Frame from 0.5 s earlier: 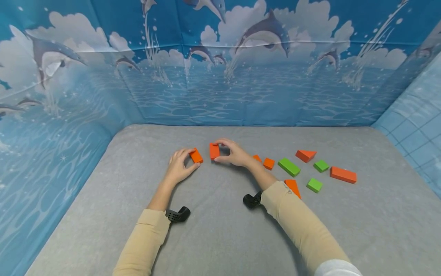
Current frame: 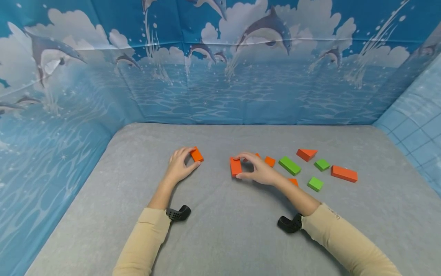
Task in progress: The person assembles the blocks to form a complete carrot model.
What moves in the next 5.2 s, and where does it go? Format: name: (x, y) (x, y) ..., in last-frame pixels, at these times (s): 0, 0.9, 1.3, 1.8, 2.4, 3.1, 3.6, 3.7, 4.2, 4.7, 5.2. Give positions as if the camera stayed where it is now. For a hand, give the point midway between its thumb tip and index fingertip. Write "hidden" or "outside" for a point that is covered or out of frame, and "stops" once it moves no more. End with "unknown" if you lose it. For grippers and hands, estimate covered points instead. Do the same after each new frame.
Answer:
orange rectangular block: (197, 155) (197, 155) (200, 156) (231, 169) (244, 177) stops
red-orange rectangular block: (236, 167) (254, 177) stops
orange rectangular block: (294, 182) (294, 182) (294, 182) (294, 182) (294, 182) (294, 182) (294, 182) (294, 182) (296, 187) (291, 184) (271, 174)
left hand: (205, 156) (205, 155) (208, 155) (238, 170) (252, 178) stops
right hand: (242, 168) (260, 178) (261, 178) (261, 178) (261, 178) (260, 178) (288, 179) (293, 182) (300, 190) (295, 187) (274, 176)

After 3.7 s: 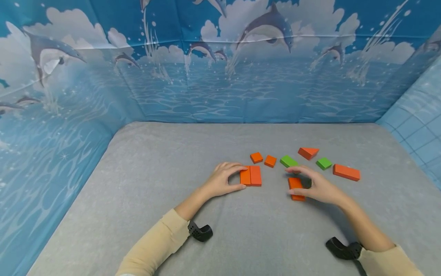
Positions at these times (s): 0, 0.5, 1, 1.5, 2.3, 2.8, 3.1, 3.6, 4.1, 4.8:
orange rectangular block: (296, 189) (296, 189) (291, 186) (270, 175) (266, 176) stops
small orange square block: (270, 161) (270, 161) (270, 161) (270, 161) (270, 161) (270, 161) (270, 161) (270, 161) (270, 159) (262, 168)
right hand: (294, 181) (301, 189) (296, 186) (275, 176) (270, 177) (270, 177) (270, 177) (279, 160) (278, 161) (269, 169)

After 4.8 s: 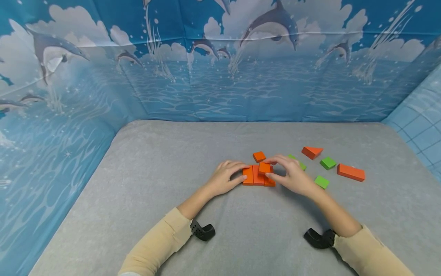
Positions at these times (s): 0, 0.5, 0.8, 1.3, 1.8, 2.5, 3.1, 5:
small orange square block: (265, 168) (255, 188) stops
small orange square block: (259, 156) (259, 156) (259, 156) (259, 156) (259, 156) (259, 156) (261, 156) (266, 189)
right hand: (272, 169) (263, 190) (262, 190) (262, 191) (266, 170) (264, 156) (268, 155) (273, 191)

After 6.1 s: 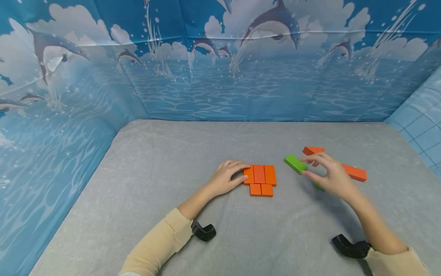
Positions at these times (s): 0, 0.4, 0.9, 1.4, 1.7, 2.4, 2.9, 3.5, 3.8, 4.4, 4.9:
long thick red-orange block: (355, 172) (355, 172) (353, 172) (353, 168) (331, 163) (266, 198) (264, 202) stops
right hand: (309, 169) (359, 169) (366, 173) (365, 169) (344, 166) (279, 198) (275, 204) (275, 204) (274, 204) (274, 202) (315, 155)

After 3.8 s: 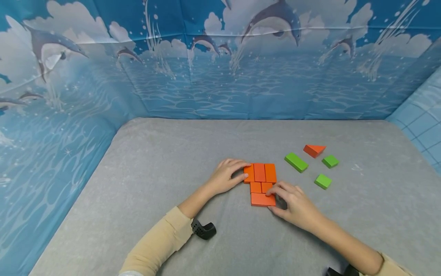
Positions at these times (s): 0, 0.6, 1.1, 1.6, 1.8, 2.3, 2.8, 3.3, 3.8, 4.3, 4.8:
red-orange triangular block: (314, 150) (314, 150) (314, 150) (314, 150) (314, 150) (309, 146) (277, 175) (265, 205) stops
right hand: (275, 203) (275, 201) (316, 153) (320, 150) (320, 150) (315, 149) (283, 178) (270, 208) (269, 211) stops

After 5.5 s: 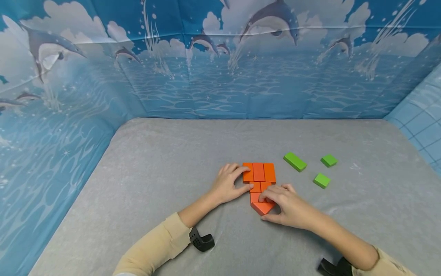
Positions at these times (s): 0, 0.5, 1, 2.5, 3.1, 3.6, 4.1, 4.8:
long green rectangular block: (295, 162) (295, 162) (295, 161) (258, 153) (257, 158) stops
right hand: (268, 211) (289, 167) (302, 162) (267, 155) (267, 156) (267, 157) (266, 158) (316, 145)

